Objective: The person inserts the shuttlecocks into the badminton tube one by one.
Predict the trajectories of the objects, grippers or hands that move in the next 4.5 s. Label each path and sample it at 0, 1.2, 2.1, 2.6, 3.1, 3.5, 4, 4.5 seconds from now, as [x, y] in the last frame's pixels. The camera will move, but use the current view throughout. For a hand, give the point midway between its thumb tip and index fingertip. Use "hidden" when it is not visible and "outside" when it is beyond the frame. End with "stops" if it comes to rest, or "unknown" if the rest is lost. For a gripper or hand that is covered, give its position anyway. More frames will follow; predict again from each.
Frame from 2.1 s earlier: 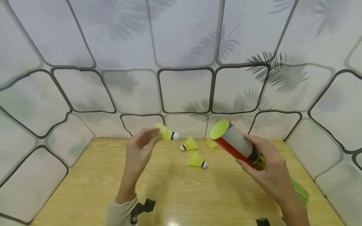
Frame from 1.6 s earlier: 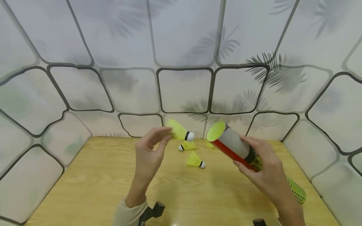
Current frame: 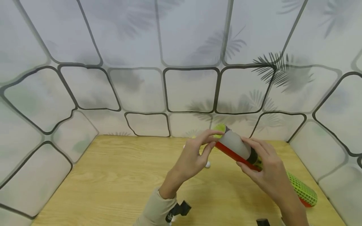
badminton tube: [265, 166] [274, 164] [277, 165] [278, 164] [278, 166] [275, 166] stops
yellow shuttlecock: [206, 164] [206, 164] [201, 158] [202, 149] [207, 142] [220, 137] [241, 138] [235, 135]
left hand: [219, 139] [199, 156] [194, 154] [191, 145] [189, 138] [196, 133] [222, 136] [228, 140]
right hand: [240, 151] [254, 149] [256, 148] [256, 148] [255, 149] [253, 150] [250, 151] [249, 153]

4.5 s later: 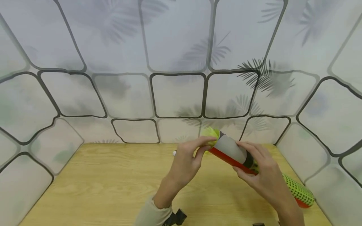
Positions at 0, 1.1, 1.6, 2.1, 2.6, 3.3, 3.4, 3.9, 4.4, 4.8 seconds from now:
badminton tube: [261, 168] [260, 170] [266, 168] [275, 167] [276, 166] [273, 166] [273, 166] [272, 166] [268, 167] [265, 167]
yellow shuttlecock: [175, 153] [175, 153] [175, 153] [175, 153] [176, 149] [163, 158] [164, 155] [164, 140] [167, 133] [173, 132]
left hand: [214, 144] [208, 146] [192, 140] [188, 147] [176, 148] [163, 151] [163, 150] [160, 138] [161, 135] [169, 135]
right hand: [236, 156] [236, 157] [247, 154] [255, 153] [257, 153] [254, 153] [254, 153] [253, 153] [249, 154] [245, 153]

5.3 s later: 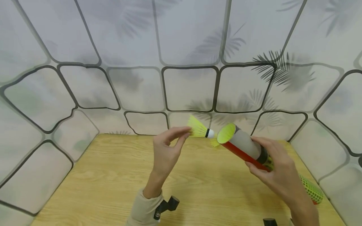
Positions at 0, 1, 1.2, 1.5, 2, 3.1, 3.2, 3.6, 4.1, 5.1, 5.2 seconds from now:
badminton tube: [271, 165] [265, 165] [265, 165] [266, 166] [267, 167] [284, 162] [285, 163] [291, 163] [291, 164] [280, 164] [279, 164]
yellow shuttlecock: [201, 129] [215, 137] [215, 137] [215, 137] [219, 136] hidden hidden hidden hidden hidden hidden
yellow shuttlecock: [215, 142] [215, 142] [215, 142] [215, 142] [215, 142] [215, 142] [215, 142] [219, 139] [221, 142] [207, 137] [204, 136]
left hand: [190, 132] [211, 143] [211, 144] [213, 144] [218, 145] [217, 136] [218, 137] [221, 139] [218, 141] [202, 135] [200, 134]
right hand: [250, 151] [241, 153] [239, 153] [240, 153] [241, 153] [268, 150] [269, 150] [275, 151] [274, 151] [262, 149] [261, 150]

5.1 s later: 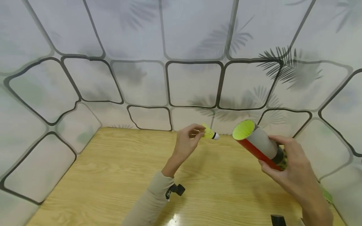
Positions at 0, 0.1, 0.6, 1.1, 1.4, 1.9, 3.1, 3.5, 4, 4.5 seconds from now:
badminton tube: [283, 163] [282, 163] [273, 164] [266, 163] [260, 163] [255, 163] [253, 164] [252, 163] [245, 169] [240, 174]
yellow shuttlecock: [210, 133] [207, 132] [197, 128] [197, 130] [200, 132] [205, 137] [205, 134] hidden hidden hidden
left hand: [205, 131] [202, 131] [189, 129] [187, 132] [190, 134] [197, 138] [205, 143] [204, 142] [182, 141] [160, 139]
right hand: [265, 147] [265, 148] [255, 149] [245, 150] [237, 151] [231, 152] [228, 153] [226, 152] [211, 157] [203, 165]

